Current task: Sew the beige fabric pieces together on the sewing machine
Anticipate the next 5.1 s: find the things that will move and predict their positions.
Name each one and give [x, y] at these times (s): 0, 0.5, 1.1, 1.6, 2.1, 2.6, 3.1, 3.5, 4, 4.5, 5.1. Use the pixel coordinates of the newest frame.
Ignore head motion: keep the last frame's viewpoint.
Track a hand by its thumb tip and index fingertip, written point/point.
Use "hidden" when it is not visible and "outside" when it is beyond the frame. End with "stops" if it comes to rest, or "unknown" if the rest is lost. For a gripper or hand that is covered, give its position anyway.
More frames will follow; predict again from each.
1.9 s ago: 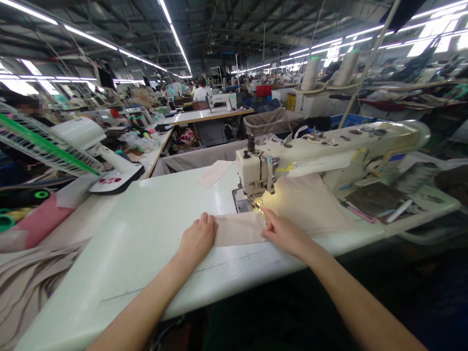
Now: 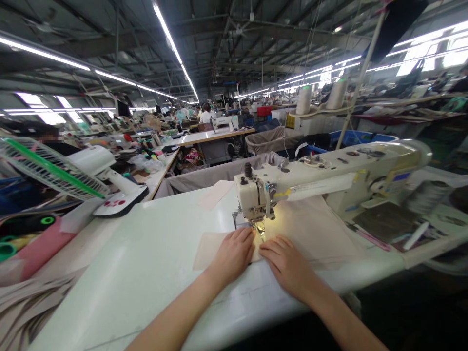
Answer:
beige fabric piece: [227, 250] [227, 248] [228, 244] [225, 227] [232, 244] [262, 282] [255, 258] [254, 251] [231, 191] hidden hidden
beige fabric piece: hidden hidden hidden hidden hidden hidden hidden hidden [300, 230] [292, 238] [248, 275]
left hand: [251, 246]/[257, 237] [252, 244]/[257, 236] [257, 262]/[260, 259] [251, 238]/[254, 237] [251, 246]/[251, 245] [255, 263]/[259, 259] [251, 243]/[253, 242] [252, 259]/[258, 246] [226, 229]/[230, 221] [268, 265]/[280, 239] [213, 306]/[228, 296]
right hand: [268, 258]/[258, 256] [267, 258]/[259, 256] [269, 258]/[257, 254] [260, 244]/[254, 242] [264, 253]/[257, 246] [266, 260]/[261, 259] [259, 244]/[257, 243] [274, 242]/[265, 239] [296, 257]/[288, 255] [294, 269]/[288, 271] [287, 315]/[262, 302]

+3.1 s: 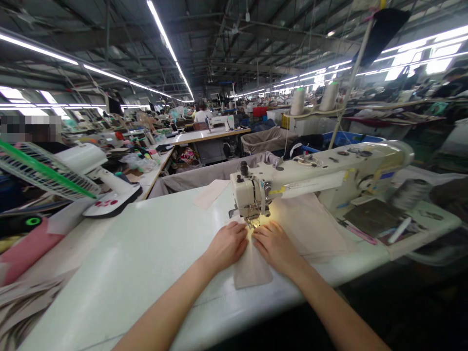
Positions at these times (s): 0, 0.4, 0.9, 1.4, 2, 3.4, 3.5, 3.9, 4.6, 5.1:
beige fabric piece: [251, 255] [250, 249] [227, 190] hidden hidden hidden hidden hidden hidden hidden
beige fabric piece: hidden hidden [294, 227] [287, 235] [244, 272] [232, 262] [232, 262] [233, 261] [234, 265] [234, 265]
left hand: [247, 240]/[249, 239] [248, 256]/[254, 243] [222, 227]/[226, 219] [263, 261]/[275, 236] [209, 302]/[225, 293] [208, 260]/[202, 272] [208, 260]/[202, 272] [208, 260]/[203, 271] [202, 261]/[198, 272] [200, 264]/[200, 270]
right hand: [254, 241]/[252, 241] [269, 239]/[260, 237] [290, 253]/[283, 251] [288, 263]/[283, 266] [281, 308]/[257, 297] [260, 250]/[255, 254] stops

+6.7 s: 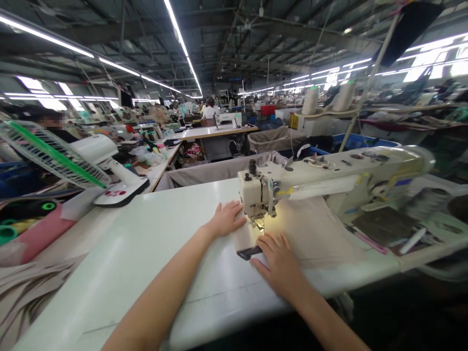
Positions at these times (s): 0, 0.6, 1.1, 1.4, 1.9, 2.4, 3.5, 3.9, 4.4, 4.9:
beige fabric piece: [244, 226] [243, 225] [242, 220] [242, 220] [237, 208] [223, 232] [230, 213] [222, 252] stops
left hand: [245, 219]/[245, 210] [245, 217]/[248, 208] [249, 232]/[249, 236] [255, 252]/[260, 249] [248, 234]/[256, 231] [252, 249]/[253, 242] [239, 225]/[247, 224] [251, 241]/[255, 242] stops
right hand: [254, 256]/[255, 245] [255, 255]/[255, 246] [257, 253]/[255, 245] [259, 255]/[256, 244] [257, 248]/[253, 237] stops

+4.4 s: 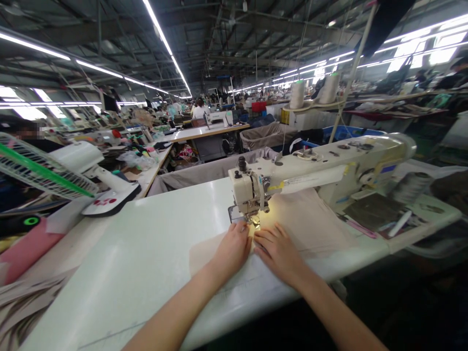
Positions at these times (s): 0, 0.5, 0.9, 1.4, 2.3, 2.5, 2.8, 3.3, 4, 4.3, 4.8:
beige fabric piece: [219, 252] [220, 250] [221, 249] [220, 232] [217, 233] [238, 244] [235, 247] [222, 250] [222, 245] stops
left hand: [248, 235]/[251, 237] [248, 235]/[251, 236] [253, 257]/[257, 249] [248, 233]/[248, 233] [238, 226]/[247, 226] [220, 227]/[217, 228] [209, 238]/[205, 240] [242, 248]/[249, 241] [251, 242]/[255, 231] stops
right hand: [256, 248]/[252, 243] [255, 247]/[252, 242] [259, 253]/[254, 246] [253, 237]/[251, 234] [259, 241]/[255, 236] [272, 236]/[262, 232] [272, 245]/[259, 247] [266, 257]/[257, 260] [267, 249]/[256, 254] [266, 248]/[253, 250] [266, 246]/[254, 249]

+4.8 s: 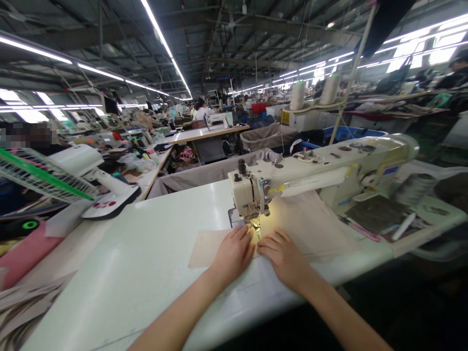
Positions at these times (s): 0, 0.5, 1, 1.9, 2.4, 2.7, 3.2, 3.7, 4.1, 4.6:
beige fabric piece: [222, 248] [223, 246] [221, 227] [250, 277] [252, 263] [250, 253] [244, 244] [222, 183] hidden hidden
beige fabric piece: hidden hidden hidden hidden hidden hidden [295, 224] [292, 221] [267, 266] [232, 270]
left hand: [252, 244]/[256, 235] [257, 261]/[259, 258] [250, 236]/[250, 242] [251, 256]/[257, 250] [250, 244]/[254, 241] [247, 236]/[252, 233] [252, 279]/[257, 260] [251, 248]/[257, 239] [235, 288]/[253, 279] [200, 287]/[214, 281]
right hand: [267, 250]/[255, 253] [268, 254]/[253, 252] [259, 237]/[251, 238] [260, 255]/[254, 252] [257, 243]/[255, 242] [256, 237]/[253, 236] [288, 243]/[279, 238] [286, 242]/[279, 241] [254, 341]/[250, 301] [264, 276]/[254, 277]

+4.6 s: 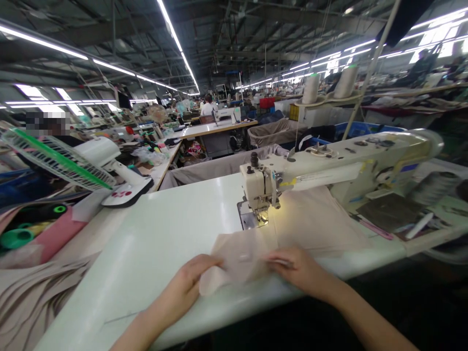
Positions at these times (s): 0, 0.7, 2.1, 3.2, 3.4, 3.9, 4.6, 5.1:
beige fabric piece: [241, 257] [239, 246] [240, 249] [241, 251] [241, 252] [242, 252] [235, 236] [230, 235]
left hand: [212, 270]/[224, 266] [214, 245]/[211, 255] [213, 247]/[209, 255] [213, 246]/[208, 255] [213, 245]/[209, 255] [211, 243]/[209, 240] [237, 233]/[231, 224] [253, 242]/[254, 231]
right hand: [272, 264]/[263, 264] [266, 244]/[263, 245] [267, 244]/[262, 245] [266, 245]/[264, 246] [266, 245]/[264, 246] [266, 245]/[265, 247] [265, 239]/[259, 236] [265, 239]/[259, 235]

